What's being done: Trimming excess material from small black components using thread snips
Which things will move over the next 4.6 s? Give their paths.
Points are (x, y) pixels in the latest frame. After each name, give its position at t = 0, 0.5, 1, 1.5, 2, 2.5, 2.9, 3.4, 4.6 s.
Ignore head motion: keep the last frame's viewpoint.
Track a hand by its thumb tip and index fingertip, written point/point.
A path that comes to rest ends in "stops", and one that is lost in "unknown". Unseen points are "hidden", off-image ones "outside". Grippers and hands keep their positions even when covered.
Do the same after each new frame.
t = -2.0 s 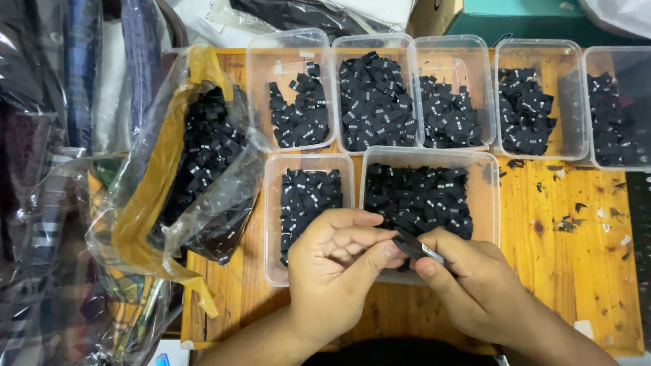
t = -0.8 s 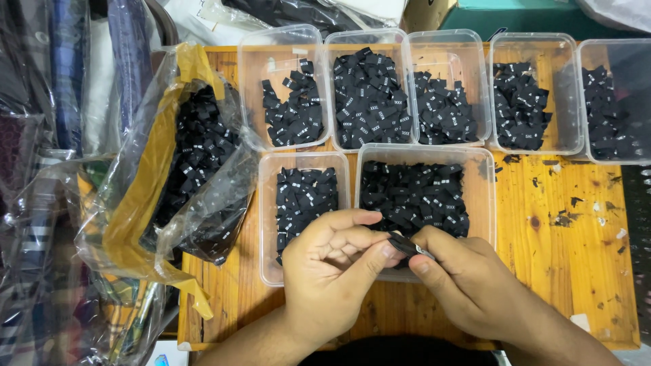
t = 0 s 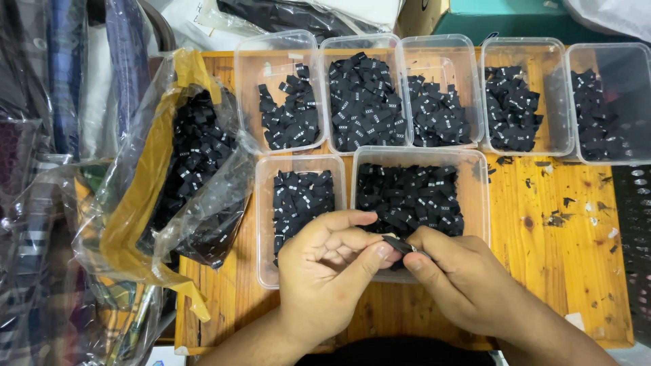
black thread snips: (412, 249) (444, 222) (492, 162) (539, 104) (509, 157) (421, 215) (481, 215) (443, 198) (407, 241)
small black fabric label: (386, 238) (390, 235) (406, 238) (478, 116) hidden hidden hidden hidden hidden
small black fabric label: hidden hidden hidden hidden hidden hidden (409, 217) (390, 238) (384, 232)
left hand: (384, 247)/(373, 219) (383, 242)/(377, 213) (396, 247)/(387, 208) (366, 232)/(371, 217) (367, 231)/(371, 218) (368, 234)/(372, 221) (382, 236)/(391, 219) (384, 240)/(380, 218) (380, 238)/(384, 235)
right hand: (411, 258)/(414, 269) (438, 238)/(422, 232) (420, 231)/(424, 235) (490, 115)/(496, 119) (481, 155)/(465, 152) (437, 223)/(442, 214) (423, 220)/(419, 217) (452, 202)/(416, 196) (410, 251)/(401, 254)

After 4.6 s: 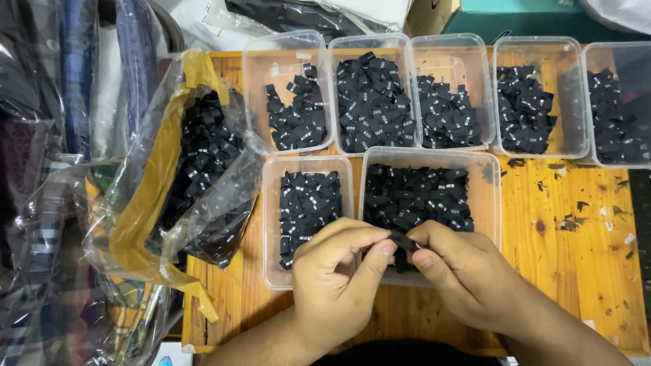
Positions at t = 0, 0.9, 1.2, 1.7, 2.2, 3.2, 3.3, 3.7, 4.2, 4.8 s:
black thread snips: (415, 245) (415, 247) (415, 247) (415, 246) (414, 246) (412, 246) (413, 246) (451, 225) (467, 241) (455, 248)
small black fabric label: (393, 236) (393, 238) (394, 238) (395, 239) (396, 240) (392, 240) (393, 239) (397, 244) (415, 236) (419, 260)
left hand: (388, 242)/(392, 239) (390, 243)/(394, 242) (390, 242)/(394, 242) (391, 243)/(395, 246) (392, 246)/(396, 249) (389, 242)/(393, 245) (389, 242)/(394, 242) (387, 240)/(405, 240) (391, 261)/(412, 224) (411, 261)/(411, 251)
right hand: (418, 255)/(408, 258) (415, 258)/(407, 258) (415, 257)/(408, 258) (420, 254)/(411, 258) (417, 256)/(408, 255) (417, 254)/(410, 260) (420, 252)/(412, 258) (462, 231)/(428, 225) (432, 251)/(427, 239) (426, 264)/(426, 263)

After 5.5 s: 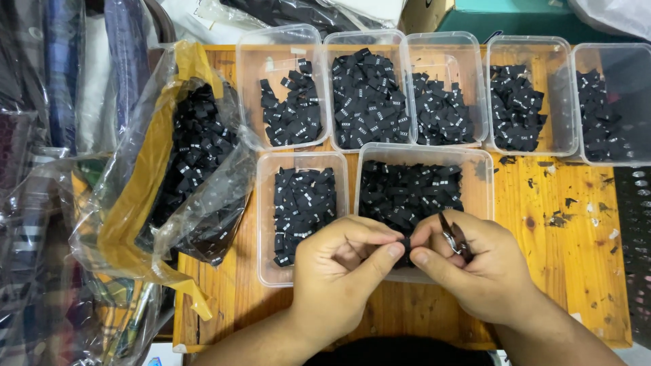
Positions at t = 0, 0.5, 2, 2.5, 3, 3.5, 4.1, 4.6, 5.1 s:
black thread snips: (455, 240) (449, 242) (414, 247) (414, 247) (411, 247) (411, 248) (411, 248) (438, 225) (451, 226)
small black fabric label: (406, 245) (408, 246) (389, 237) (390, 239) (387, 239) (387, 238) (387, 238) (390, 234) (404, 238)
left hand: (397, 250)/(393, 242) (403, 248)/(406, 241) (382, 244)/(386, 238) (384, 246)/(388, 242) (384, 246)/(387, 243) (384, 247)/(387, 244) (385, 248)/(386, 245) (385, 241)/(391, 219) (398, 248)/(393, 211)
right hand: (414, 251)/(428, 256) (414, 248)/(416, 246) (411, 260)/(395, 252) (411, 261)/(396, 255) (409, 261)/(396, 257) (409, 261)/(399, 260) (408, 259)/(399, 259) (442, 236)/(413, 232) (415, 236)/(417, 239)

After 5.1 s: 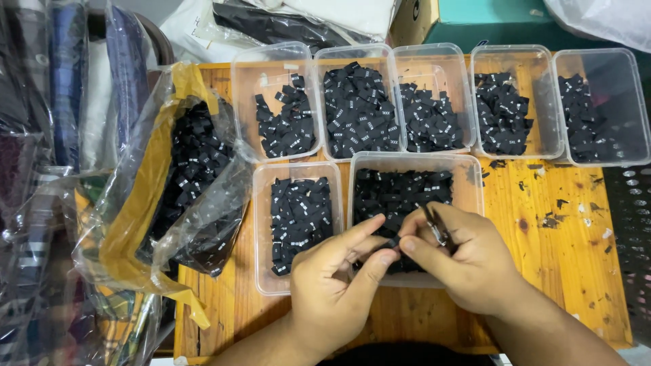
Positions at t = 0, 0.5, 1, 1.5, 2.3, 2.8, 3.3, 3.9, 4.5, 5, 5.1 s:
black thread snips: (438, 230) (501, 124) (487, 122) (485, 117) (464, 201) (444, 204) (474, 191) (451, 240) (420, 245) (408, 255) (407, 255)
large clear plastic tub of black labels: (416, 219) (416, 219) (416, 219) (416, 219) (416, 219) (419, 221) (410, 218) (401, 218) stops
small black fabric label: (393, 243) (460, 122) hidden hidden hidden hidden hidden hidden hidden hidden hidden
small black fabric label: hidden hidden hidden hidden hidden hidden (430, 201) (387, 248) (377, 240) (373, 246) (373, 247)
left hand: (385, 253)/(380, 217) (361, 241)/(361, 209) (364, 239)/(365, 215) (363, 241)/(364, 216) (367, 244)/(371, 228) (420, 290)/(397, 287) (387, 266)/(375, 290) (386, 255)/(387, 239) (371, 246)/(376, 238) (366, 249)/(373, 246) (367, 251)/(373, 247)
right hand: (404, 241)/(407, 244) (470, 122)/(469, 129) (461, 129)/(462, 137) (452, 127)/(456, 137) (471, 208)/(451, 184) (460, 208)/(429, 170) (438, 204)/(428, 169) (397, 248)/(398, 220) (414, 261)/(400, 238) (401, 270)/(392, 254) (399, 272)/(387, 251)

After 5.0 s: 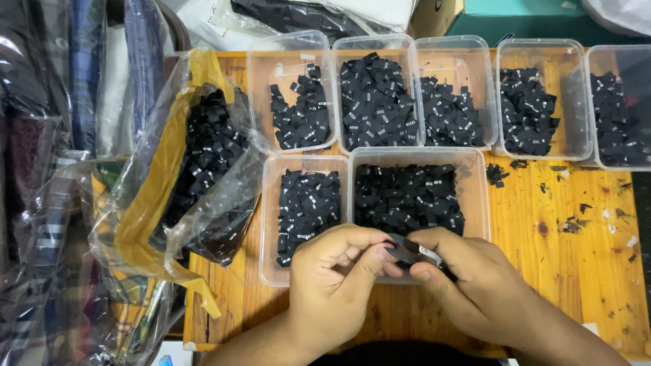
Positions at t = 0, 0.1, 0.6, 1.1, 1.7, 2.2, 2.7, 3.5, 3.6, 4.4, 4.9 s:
black thread snips: (424, 254) (423, 255) (422, 254) (422, 255) (422, 256) (424, 258) (426, 257) (457, 250) (457, 249) (458, 257) (434, 245)
small black fabric label: (390, 244) (389, 245) (391, 247) (392, 248) (392, 249) (394, 251) (396, 251) (402, 227) (407, 229) (419, 266) (390, 239)
left hand: (382, 247)/(389, 244) (383, 249)/(389, 245) (392, 252)/(396, 254) (392, 255)/(394, 252) (396, 255)/(399, 257) (396, 257)/(399, 260) (398, 259)/(401, 260) (384, 267)/(408, 235) (390, 277)/(414, 236) (415, 265)/(417, 263) (388, 249)/(375, 228)
right hand: (416, 270)/(406, 252) (415, 272)/(402, 249) (416, 270)/(408, 258) (417, 272)/(413, 264) (417, 271)/(417, 266) (418, 272)/(419, 270) (421, 270)/(423, 267) (438, 279)/(423, 248) (426, 270)/(422, 250) (426, 270)/(428, 261) (445, 257)/(432, 271)

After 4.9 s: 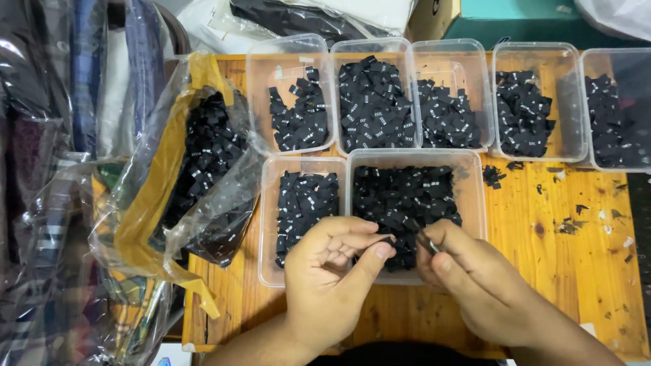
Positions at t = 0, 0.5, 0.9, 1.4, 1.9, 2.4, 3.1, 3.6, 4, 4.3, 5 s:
black thread snips: (430, 245) (452, 247) (457, 246) (441, 242) (408, 249) (408, 254) stops
small black fabric label: (387, 239) (396, 248) (406, 252) (393, 249) (381, 242) (383, 246) stops
left hand: (385, 249)/(372, 228) (393, 255)/(387, 243) (402, 259)/(399, 245) (392, 255)/(392, 257) (379, 248)/(380, 251) (382, 252)/(385, 252) (387, 254)/(386, 256) (386, 254)/(388, 259) stops
right hand: (442, 257)/(429, 271) (420, 259)/(418, 252) (417, 254)/(420, 256) (421, 252)/(412, 250) (416, 261)/(416, 279) (410, 267)/(406, 273) (411, 270)/(407, 271) (411, 272)/(410, 274) (409, 274)/(407, 276) (411, 275)/(411, 279) (409, 273)/(412, 277)

